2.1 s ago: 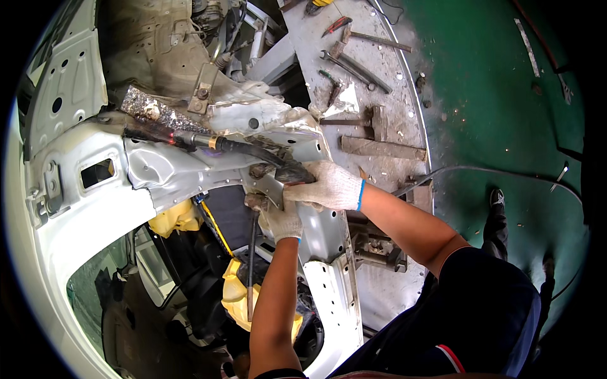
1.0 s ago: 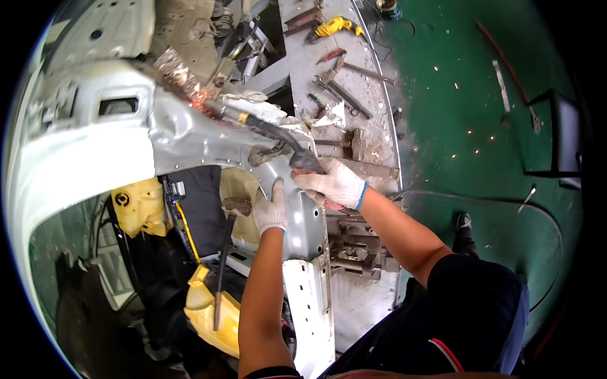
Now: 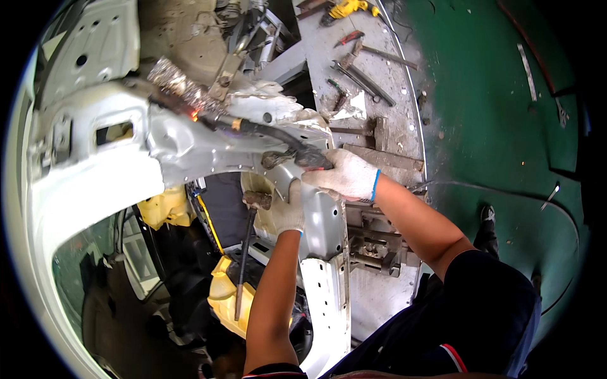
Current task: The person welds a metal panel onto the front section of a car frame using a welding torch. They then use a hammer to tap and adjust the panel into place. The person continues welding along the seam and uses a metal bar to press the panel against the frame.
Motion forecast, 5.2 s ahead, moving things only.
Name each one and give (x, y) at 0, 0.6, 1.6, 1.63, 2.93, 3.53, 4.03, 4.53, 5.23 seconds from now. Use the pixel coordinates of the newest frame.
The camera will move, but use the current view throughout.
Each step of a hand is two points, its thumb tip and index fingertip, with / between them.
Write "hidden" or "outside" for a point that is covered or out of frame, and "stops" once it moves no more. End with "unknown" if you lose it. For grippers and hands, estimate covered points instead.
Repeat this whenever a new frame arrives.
welding torch with black neck and red handle: (294, 142) (332, 106) (290, 150) (289, 151) (310, 145) (288, 149) (304, 123) (316, 109) (295, 147)
left hand: (297, 181)/(281, 182) (300, 173)/(284, 174) (290, 187)/(279, 185) (290, 187)/(280, 186) (293, 184)/(275, 186) (285, 189)/(276, 188) (297, 178)/(278, 181) (301, 171)/(286, 174) (289, 184)/(279, 185)
right hand: (304, 180)/(311, 179) (330, 157)/(333, 159) (302, 181)/(306, 179) (303, 181)/(306, 179) (317, 185)/(324, 184) (302, 183)/(310, 178) (317, 167)/(324, 165) (326, 156)/(327, 156) (305, 181)/(312, 182)

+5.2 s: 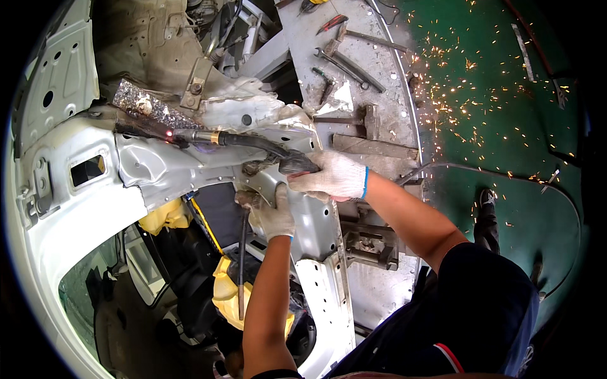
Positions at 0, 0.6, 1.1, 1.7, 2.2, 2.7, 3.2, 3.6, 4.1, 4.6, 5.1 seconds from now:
welding torch with black neck and red handle: (279, 151) (283, 136) (331, 97) (325, 128) (284, 148) (287, 129) (286, 106) (314, 123) (288, 140) (286, 130) (293, 108)
left hand: (280, 186)/(271, 185) (290, 180)/(272, 180) (291, 174)/(277, 179) (285, 174)/(268, 180) (282, 187)/(263, 188) (291, 181)/(273, 184) (291, 171)/(279, 176) (290, 175)/(278, 178) (285, 181)/(262, 184) (283, 183)/(263, 187) (290, 173)/(277, 179)
right hand: (292, 188)/(300, 185) (306, 175)/(315, 169) (336, 149)/(338, 150) (330, 173)/(339, 169) (301, 182)/(308, 176) (308, 169)/(314, 164) (317, 149)/(323, 152) (323, 173)/(333, 177) (305, 181)/(317, 176) (308, 168)/(317, 166) (313, 153)/(324, 151)

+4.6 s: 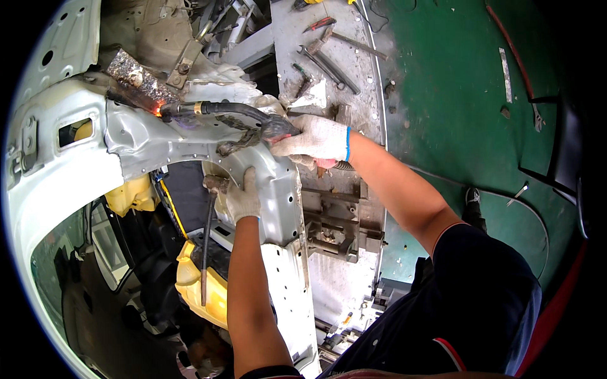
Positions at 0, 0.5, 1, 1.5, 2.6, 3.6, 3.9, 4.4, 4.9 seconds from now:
welding torch with black neck and red handle: (260, 117) (269, 97) (297, 100) (263, 125) (261, 94) (262, 122) (258, 106) (241, 81) (240, 72)
left hand: (251, 169)/(231, 172) (258, 160)/(245, 165) (255, 160)/(242, 166) (251, 167)/(236, 171) (258, 160)/(245, 166) (243, 174)/(224, 175) (253, 167)/(232, 171) (255, 163)/(239, 168) (257, 160)/(244, 165)
right hand: (276, 153)/(284, 153) (282, 140)/(292, 140) (295, 151)/(300, 154) (274, 161)/(284, 160) (283, 138)/(297, 138) (276, 145)/(276, 138) (276, 131)/(275, 116) (260, 100)/(284, 111) (261, 92)/(282, 97)

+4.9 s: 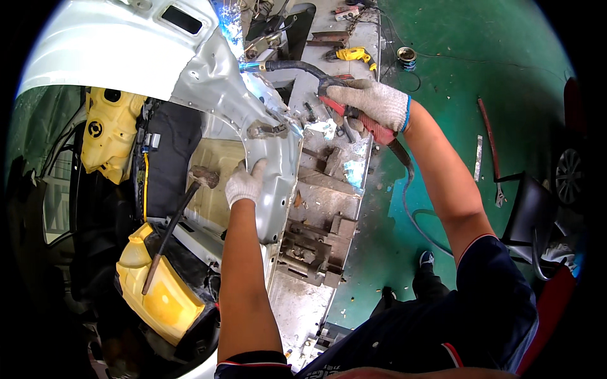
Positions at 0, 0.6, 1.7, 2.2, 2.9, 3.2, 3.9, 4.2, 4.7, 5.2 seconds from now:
welding torch with black neck and red handle: (318, 73) (333, 112) (314, 66) (346, 65) (315, 95) (319, 84) (355, 71) (402, 120) (330, 114) (310, 100)
left hand: (263, 161)/(243, 164) (253, 164)/(229, 163) (260, 166)/(239, 169) (265, 160)/(246, 164) (257, 165)/(233, 166) (257, 165)/(231, 160) (268, 157)/(248, 161) (263, 158)/(245, 164) (252, 158)/(231, 176) (245, 172)/(219, 167)
right hand: (330, 91)/(332, 105) (341, 136)/(338, 146) (328, 83)/(342, 103) (359, 87)/(352, 93) (326, 112)/(323, 125) (331, 100)/(330, 115) (366, 95)/(359, 97) (403, 148)/(397, 151) (342, 137)/(340, 134) (324, 117)/(320, 123)

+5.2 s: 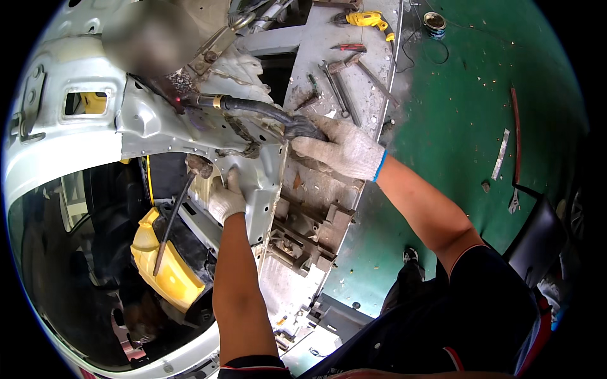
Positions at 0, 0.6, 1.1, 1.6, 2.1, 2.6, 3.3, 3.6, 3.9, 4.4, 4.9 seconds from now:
welding torch with black neck and red handle: (283, 117) (290, 89) (338, 96) (286, 116) (290, 113) (345, 165) (373, 185) (385, 179) (400, 178) (429, 159) (454, 182)
left hand: (232, 172)/(209, 166) (241, 162)/(228, 173) (241, 162)/(230, 175) (235, 170)/(214, 172) (234, 169)/(216, 176) (231, 171)/(208, 169) (232, 174)/(219, 181) (233, 177)/(221, 184) (230, 184)/(221, 191) (234, 191)/(221, 195) (233, 189)/(219, 193)
right hand: (295, 147)/(300, 139) (307, 122)/(318, 123) (349, 132)/(347, 128) (300, 146)/(306, 141) (301, 141)/(307, 130) (353, 189)/(355, 170) (386, 200)/(385, 177) (399, 192)/(396, 169) (411, 186)/(406, 168) (439, 160)/(438, 152) (467, 183)/(462, 174)

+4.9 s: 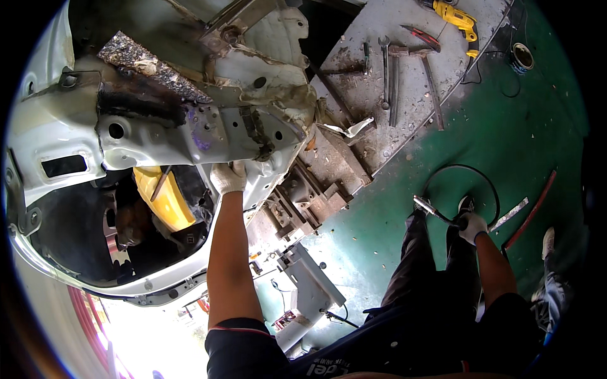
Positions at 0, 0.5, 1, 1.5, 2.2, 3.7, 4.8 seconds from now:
welding torch with black neck and red handle: (452, 223) (451, 217) (450, 221) (450, 218) (450, 215) (453, 221) (412, 213)
left hand: (241, 152)/(228, 146) (239, 152)/(226, 146) (239, 154)/(225, 148) (241, 153)/(227, 147) (245, 152)/(231, 148) (251, 140)/(239, 144) (244, 141)/(235, 132)
right hand: (462, 232)/(463, 220) (460, 226)/(462, 214) (460, 230)/(461, 218) (461, 227)/(461, 216) (459, 225)/(461, 216) (457, 236)/(461, 225) (412, 230)/(425, 212)

